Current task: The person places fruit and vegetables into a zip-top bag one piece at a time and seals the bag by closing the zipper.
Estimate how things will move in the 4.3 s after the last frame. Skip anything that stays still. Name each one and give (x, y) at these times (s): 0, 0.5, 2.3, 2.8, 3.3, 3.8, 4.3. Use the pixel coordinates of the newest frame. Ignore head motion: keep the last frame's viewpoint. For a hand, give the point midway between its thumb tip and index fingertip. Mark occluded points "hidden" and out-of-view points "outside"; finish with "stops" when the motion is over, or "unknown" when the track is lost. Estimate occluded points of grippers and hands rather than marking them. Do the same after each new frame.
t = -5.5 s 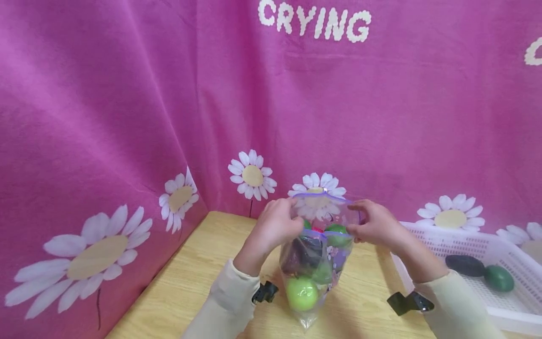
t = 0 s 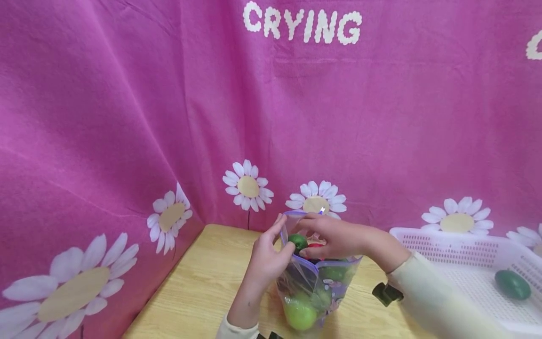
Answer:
dark green avocado: (512, 284) (512, 284) (512, 284) (510, 292) (508, 294) (500, 271) (441, 237)

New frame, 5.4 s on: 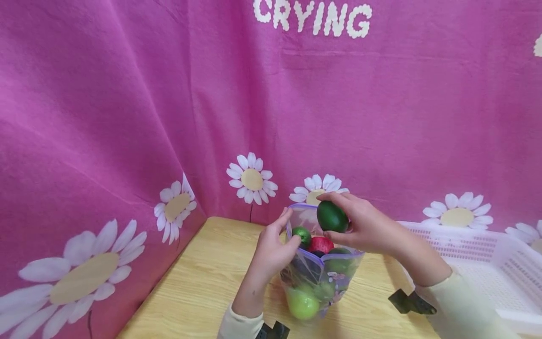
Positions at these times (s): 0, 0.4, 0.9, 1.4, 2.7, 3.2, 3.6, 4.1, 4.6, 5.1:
dark green avocado: (332, 218) (328, 242) stops
small red apple: (442, 298) (442, 298) (442, 298) (442, 298) hidden hidden hidden (434, 244) (388, 216) (330, 224)
right hand: (323, 215) (323, 224) (329, 226) (359, 219) unknown

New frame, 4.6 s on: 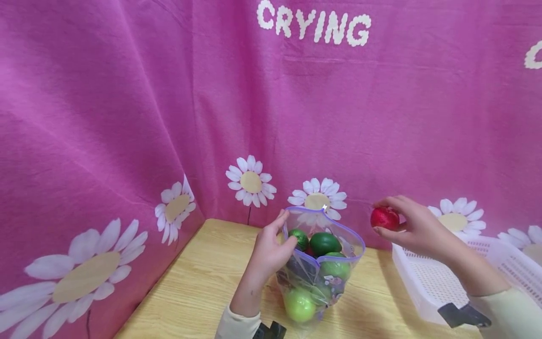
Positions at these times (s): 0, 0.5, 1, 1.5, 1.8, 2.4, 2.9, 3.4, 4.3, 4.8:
clear zip-top bag with purple zipper: (318, 266) (316, 268) (316, 268) (317, 266) (319, 268) (330, 275) (338, 271) (345, 281) (350, 276) (347, 287)
glossy bright green fruit: (335, 266) (335, 266) (335, 266) (335, 266) (335, 266) (351, 257) (350, 251) (359, 250) (381, 265) (375, 269)
black avocado: (304, 266) (304, 266) (304, 266) (304, 266) (304, 266) (326, 271) (339, 276) (354, 280) (358, 283) (357, 292)
dark green avocado: (325, 245) (325, 245) (325, 245) (325, 245) (325, 245) (340, 241) (323, 247) (324, 258) (336, 262) (339, 264)
small red apple: (384, 219) (329, 227) (314, 246) (315, 247) (315, 247) (329, 248) (317, 268) (333, 254) (357, 260) (355, 268)
left hand: (295, 220) (296, 221) (295, 221) (295, 221) (297, 224) (305, 226) (307, 230) (296, 227) (311, 231) (309, 233)
right hand: (373, 220) (320, 226) (316, 230) (349, 244) (321, 265) (351, 270) (371, 265) (403, 250) (408, 253) (393, 254)

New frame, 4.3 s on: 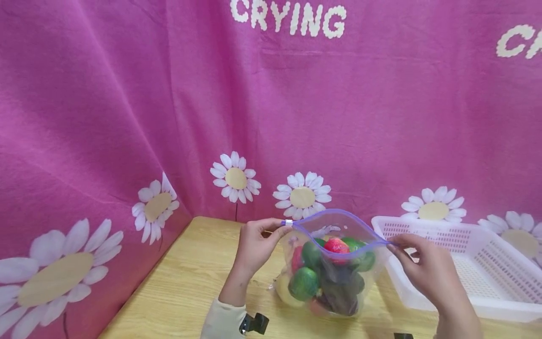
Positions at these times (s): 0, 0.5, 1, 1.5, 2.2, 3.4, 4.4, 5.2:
clear zip-top bag with purple zipper: (330, 266) (328, 278) (323, 265) (327, 266) (331, 274) (319, 273) (309, 270) (308, 279)
glossy bright green fruit: (359, 255) (354, 259) (347, 245) (353, 248) (362, 263) hidden (336, 249) (335, 254)
black avocado: (339, 273) (338, 282) (330, 263) (335, 272) hidden (332, 276) (319, 272) (319, 279)
dark green avocado: (314, 253) (317, 255) (299, 244) (308, 250) hidden (311, 256) (291, 249) (290, 257)
small red apple: (336, 250) (334, 259) (317, 237) (334, 246) hidden (334, 255) (315, 244) (313, 246)
left hand: (292, 225) (291, 227) (276, 220) (288, 227) (293, 250) (281, 235) (259, 231) (261, 228)
right hand: (387, 242) (371, 244) (386, 231) (387, 230) (299, 249) (339, 239) (372, 236) (369, 239)

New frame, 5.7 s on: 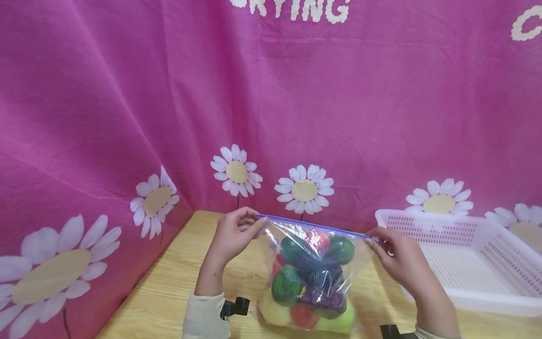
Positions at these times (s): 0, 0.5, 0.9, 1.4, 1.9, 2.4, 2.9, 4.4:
clear zip-top bag with purple zipper: (311, 275) (305, 275) (307, 272) (301, 259) (299, 258) (302, 258) (307, 262) (308, 256)
glossy bright green fruit: (340, 250) (333, 248) (334, 244) (319, 227) (323, 229) (326, 232) (329, 234) (328, 229)
black avocado: (322, 273) (317, 271) (317, 265) (298, 234) (295, 231) (305, 232) (310, 238) (312, 231)
dark green avocado: (294, 250) (289, 248) (292, 242) (278, 229) (282, 231) (286, 233) stops
small red apple: (317, 241) (310, 241) (312, 236) (296, 218) hidden hidden hidden hidden
left hand: (268, 220) (262, 219) (266, 209) (275, 215) (298, 244) (308, 252) (298, 247) (304, 248)
right hand: (364, 238) (359, 233) (361, 228) (340, 236) (328, 269) (321, 247) (324, 256) (331, 251)

